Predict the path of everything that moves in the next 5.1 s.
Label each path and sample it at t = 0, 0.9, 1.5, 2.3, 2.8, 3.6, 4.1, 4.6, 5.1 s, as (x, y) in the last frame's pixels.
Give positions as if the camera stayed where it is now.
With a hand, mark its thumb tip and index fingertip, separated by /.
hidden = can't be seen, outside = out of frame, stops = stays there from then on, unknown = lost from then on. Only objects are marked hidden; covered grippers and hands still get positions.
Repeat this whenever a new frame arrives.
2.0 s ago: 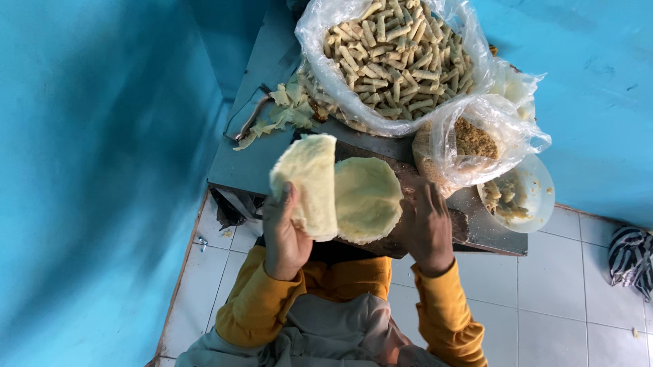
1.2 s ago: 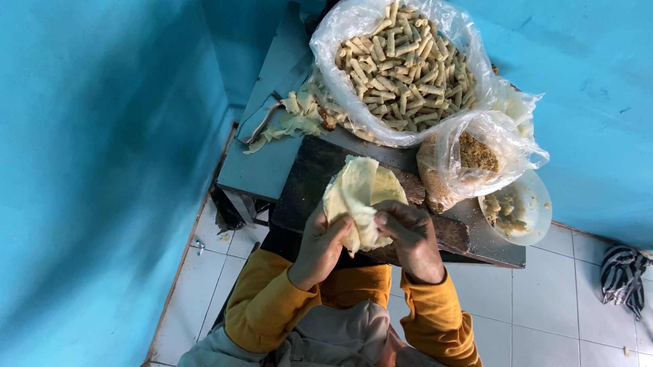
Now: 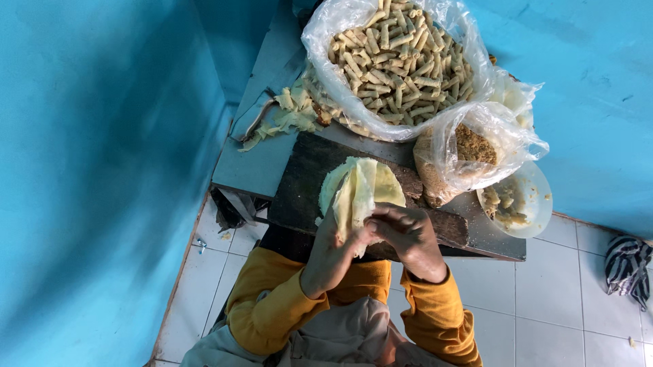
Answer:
bunch of thin pale spring roll wrappers: (353, 200) (353, 205) (351, 214) (228, 201) (254, 202) (338, 196) (346, 212) (351, 218) (358, 219)
single round pale spring roll wrapper: hidden hidden hidden (400, 212) (359, 202) (360, 189) stops
left hand: (364, 232)/(362, 197) (342, 216)/(339, 187) (349, 215)/(346, 199) (208, 213)/(204, 189) (231, 206)/(236, 187) (333, 218)/(328, 194) (326, 209)/(333, 196) (343, 221)/(350, 200) (352, 232)/(357, 209)
right hand: (374, 224)/(366, 214) (379, 216)/(368, 206) (373, 211)/(373, 201) (445, 176)/(432, 189) (394, 184)/(388, 185) (345, 244)/(358, 218) (374, 221)/(374, 210) (375, 227)/(361, 208) (376, 224)/(380, 213)

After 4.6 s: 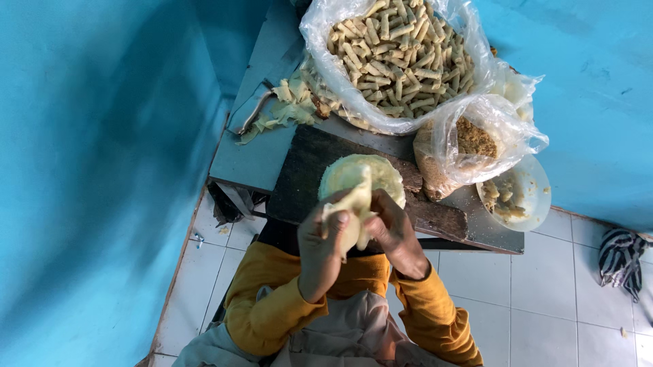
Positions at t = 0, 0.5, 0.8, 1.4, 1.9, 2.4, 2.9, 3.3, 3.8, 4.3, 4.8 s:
bunch of thin pale spring roll wrappers: (350, 212) (357, 213) (358, 212) (322, 221) (321, 255) (323, 256) (312, 212) (312, 209) (318, 228) (365, 218) (362, 201)
single round pale spring roll wrapper: hidden hidden hidden (373, 208) (365, 229) (362, 223) (366, 199) (367, 196) (360, 182) stops
left hand: (342, 215)/(349, 193) (351, 226)/(356, 203) (343, 225)/(350, 205) (298, 228)/(294, 217) (357, 226)/(359, 208) (349, 227)/(343, 216) (346, 186)/(342, 172) (339, 171)/(332, 166) (326, 173)/(329, 184) (335, 208)/(344, 213) (343, 207)/(354, 220)
right hand: (374, 221)/(360, 202) (375, 218)/(379, 207) (391, 208)/(394, 199) (408, 210)/(412, 202) (395, 218)/(399, 205) (386, 231)/(378, 217) (392, 186)/(389, 178) (387, 178)/(386, 170) (370, 233)/(376, 200) (395, 190)/(396, 176) (365, 227)/(365, 222)

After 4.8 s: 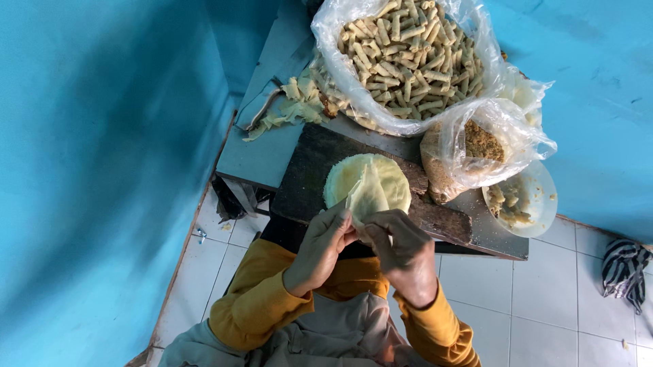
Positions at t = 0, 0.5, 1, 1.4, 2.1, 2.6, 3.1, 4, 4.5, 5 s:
bunch of thin pale spring roll wrappers: (366, 202) (367, 204) (372, 206) (367, 207) (358, 210) (327, 216) (292, 223) (338, 227) (351, 206) (358, 208)
single round pale spring roll wrapper: hidden hidden hidden hidden (390, 205) (415, 216) (373, 194) (368, 190) stops
left hand: (347, 208)/(358, 221) (359, 226)/(370, 207) (363, 227)/(367, 194) (358, 215)/(360, 195) (347, 217)/(346, 199) (282, 213)/(288, 200) (276, 207)/(295, 195) (324, 206)/(343, 205) (322, 199)/(343, 201) (354, 220)/(348, 180)
right hand: (368, 227)/(368, 223) (378, 226)/(374, 224) (374, 225)/(383, 217) (381, 220)/(382, 211) (391, 217)/(392, 206) (456, 197)/(459, 199) (412, 172)/(407, 176) (346, 241)/(365, 197) (345, 234)/(350, 223) (363, 227)/(361, 222)

